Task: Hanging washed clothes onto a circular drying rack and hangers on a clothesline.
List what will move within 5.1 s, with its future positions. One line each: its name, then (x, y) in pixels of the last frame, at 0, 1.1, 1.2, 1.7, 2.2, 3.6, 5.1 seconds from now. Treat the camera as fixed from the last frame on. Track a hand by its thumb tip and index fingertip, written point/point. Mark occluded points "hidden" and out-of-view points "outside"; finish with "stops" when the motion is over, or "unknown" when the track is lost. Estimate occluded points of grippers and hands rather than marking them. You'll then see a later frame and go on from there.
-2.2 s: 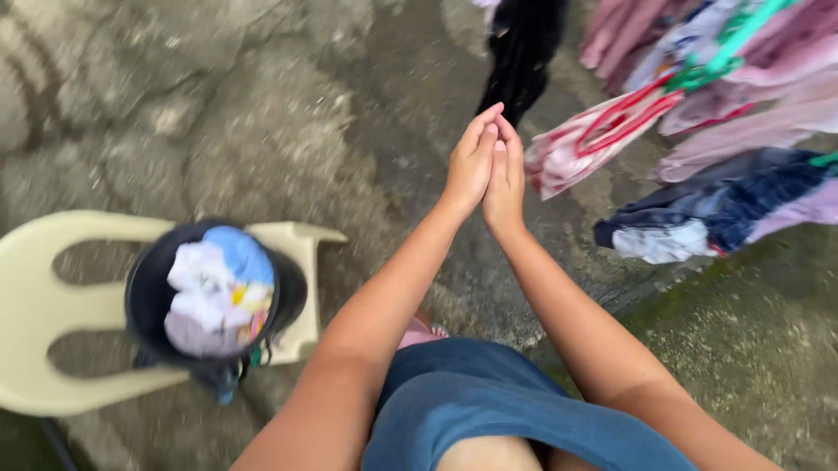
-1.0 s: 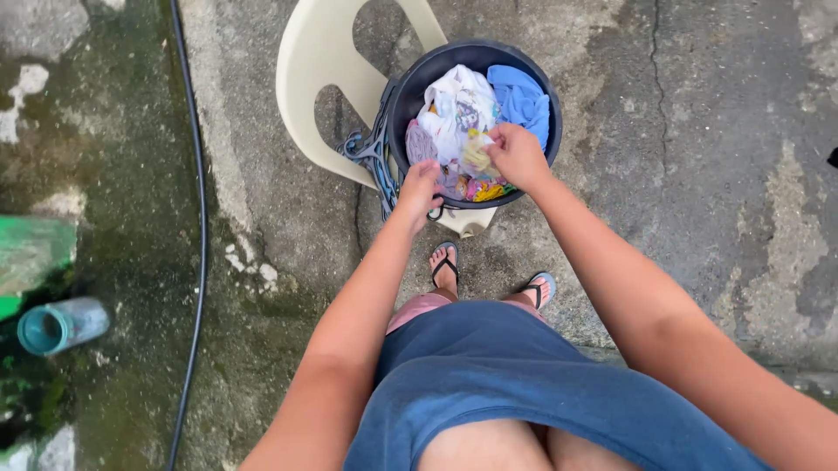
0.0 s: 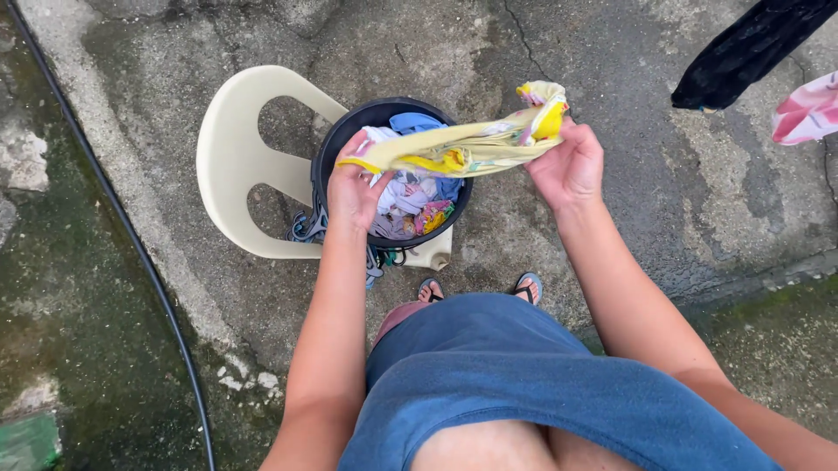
yellow floral child's shirt: (458, 148) (406, 185) (403, 193) (407, 193) (412, 173) (181, 282) (199, 271)
left hand: (362, 159)/(360, 135) (318, 147)/(314, 136) (315, 141)/(313, 135) (395, 138)/(387, 118) (373, 170)/(378, 160) (182, 280)/(172, 261) (275, 265)/(268, 234)
right hand: (560, 124)/(534, 98) (523, 153)/(514, 128) (497, 162)/(483, 149) (397, 155)/(398, 138) (438, 58)/(447, 65) (325, 258)/(321, 245) (360, 257)/(339, 244)

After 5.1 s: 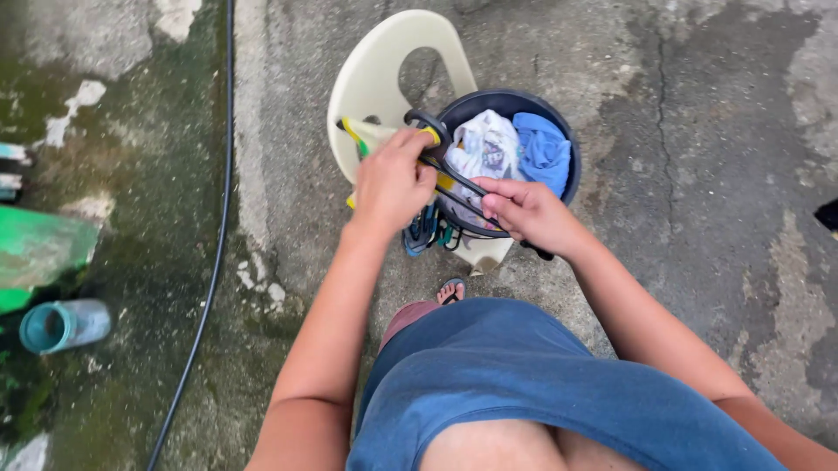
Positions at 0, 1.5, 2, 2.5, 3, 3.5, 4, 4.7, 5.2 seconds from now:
yellow floral child's shirt: (373, 141) (469, 190) (481, 187) (496, 189) (521, 168) (545, 177) (613, 218) outside outside
black plastic hanger: (448, 173) (436, 137) (442, 136) (473, 125) (540, 104) (601, 95) (710, 180) outside outside
left hand: (419, 173)/(427, 143) (426, 159)/(422, 153) (428, 156)/(420, 147) (468, 144)/(459, 128) (476, 129)/(486, 108) (480, 115)/(483, 96) (565, 122)/(541, 113) outside outside
right hand: (493, 202)/(476, 184) (598, 133)/(593, 126) (602, 131)/(600, 133) (570, 145)/(595, 96) (617, 150)/(620, 136) (687, 169)/(730, 114) (747, 256)/(747, 240) outside outside

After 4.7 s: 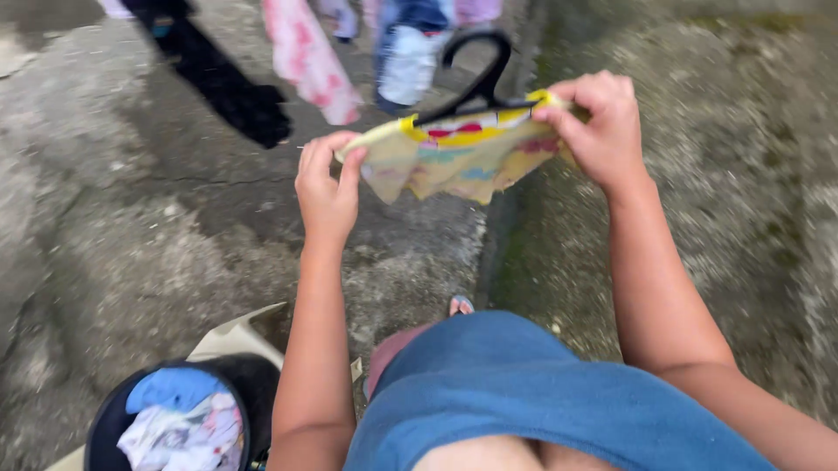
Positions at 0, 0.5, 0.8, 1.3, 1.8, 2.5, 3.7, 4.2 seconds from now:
yellow floral child's shirt: (452, 158) (593, 81) outside outside outside outside outside outside
black plastic hanger: (478, 96) (642, 9) outside outside outside outside outside hidden
left hand: (364, 154)/(355, 146) (532, 36)/(528, 25) outside outside outside outside outside outside
right hand: (534, 122)/(543, 112) (677, 30)/(687, 22) outside outside outside outside outside outside

